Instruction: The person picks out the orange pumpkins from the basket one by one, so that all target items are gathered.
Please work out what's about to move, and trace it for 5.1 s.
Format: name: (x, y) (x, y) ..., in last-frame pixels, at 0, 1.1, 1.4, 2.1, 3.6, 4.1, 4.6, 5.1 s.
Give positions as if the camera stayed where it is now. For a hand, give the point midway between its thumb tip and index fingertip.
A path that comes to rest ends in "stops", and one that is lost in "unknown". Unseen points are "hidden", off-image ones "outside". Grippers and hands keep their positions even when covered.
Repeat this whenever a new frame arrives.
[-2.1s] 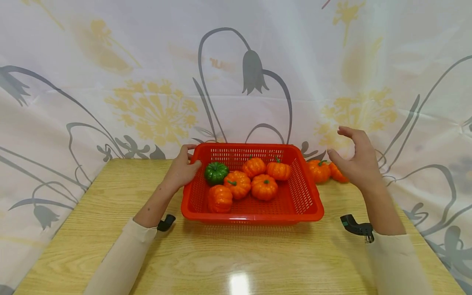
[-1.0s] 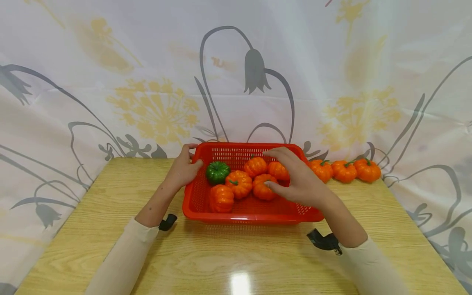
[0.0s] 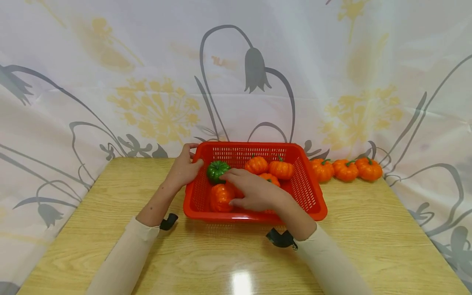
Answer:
small orange pumpkin: (221, 198) (221, 198) (221, 196) (224, 190) (272, 180) (289, 176) (307, 169) (324, 167)
right hand: (227, 191) (224, 197) (224, 194) (227, 190) (271, 180) (289, 176) (305, 168) (322, 166)

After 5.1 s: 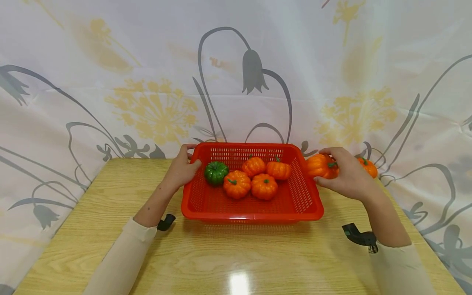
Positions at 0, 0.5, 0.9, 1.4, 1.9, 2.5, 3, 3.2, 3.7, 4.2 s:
small orange pumpkin: (321, 167) (326, 176) (323, 184) (321, 189) (322, 188) (327, 190) stops
right hand: (319, 167) (323, 178) (322, 185) (320, 190) (321, 188) (317, 172) (299, 170) (293, 169) (284, 170) (279, 169)

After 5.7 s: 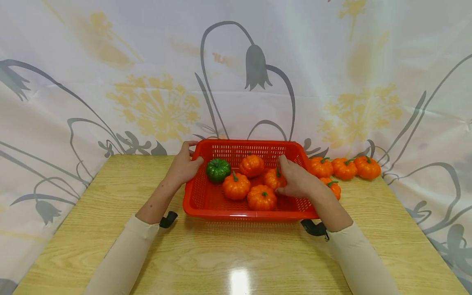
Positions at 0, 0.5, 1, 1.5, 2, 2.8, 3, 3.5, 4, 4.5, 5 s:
small orange pumpkin: (274, 179) (277, 177) (281, 174) (291, 173) (306, 172) (341, 175) (346, 174) (352, 177) (357, 179) (360, 181) (357, 188)
right hand: (278, 178) (280, 174) (284, 173) (293, 172) (308, 173) (342, 175) (345, 175) (349, 175) (354, 177) (359, 180) (358, 185)

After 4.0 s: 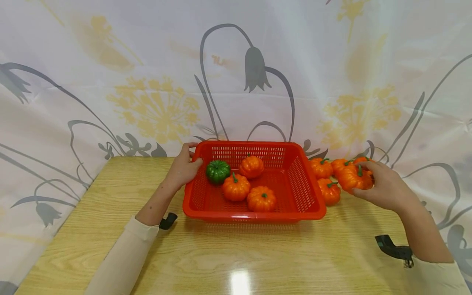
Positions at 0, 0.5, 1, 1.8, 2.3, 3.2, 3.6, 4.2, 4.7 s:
small orange pumpkin: (355, 179) (358, 182) (356, 189) (352, 189) stops
right hand: (353, 178) (359, 181) (357, 186) (354, 187) (348, 176) (290, 159) (274, 155) (256, 156) (254, 162)

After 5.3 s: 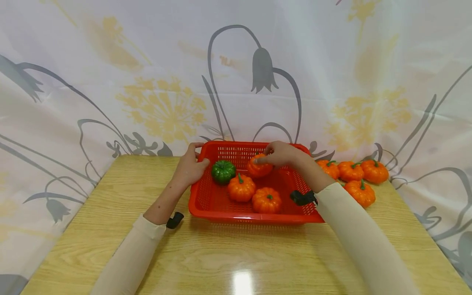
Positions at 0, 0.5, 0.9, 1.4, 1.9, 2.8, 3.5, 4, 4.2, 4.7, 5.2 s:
small orange pumpkin: (260, 166) (260, 163) (266, 164) (286, 167) (308, 170) (356, 172) (382, 176) (392, 183) (392, 187) (390, 191) (389, 195)
right hand: (262, 160) (263, 158) (271, 160) (292, 164) (314, 167) (359, 171) (383, 171) (395, 181) (397, 187) unknown

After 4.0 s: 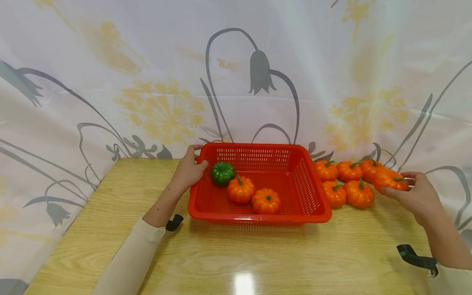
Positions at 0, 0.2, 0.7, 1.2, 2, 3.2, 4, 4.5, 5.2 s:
small orange pumpkin: (391, 183) (391, 186) (389, 191) (387, 195) stops

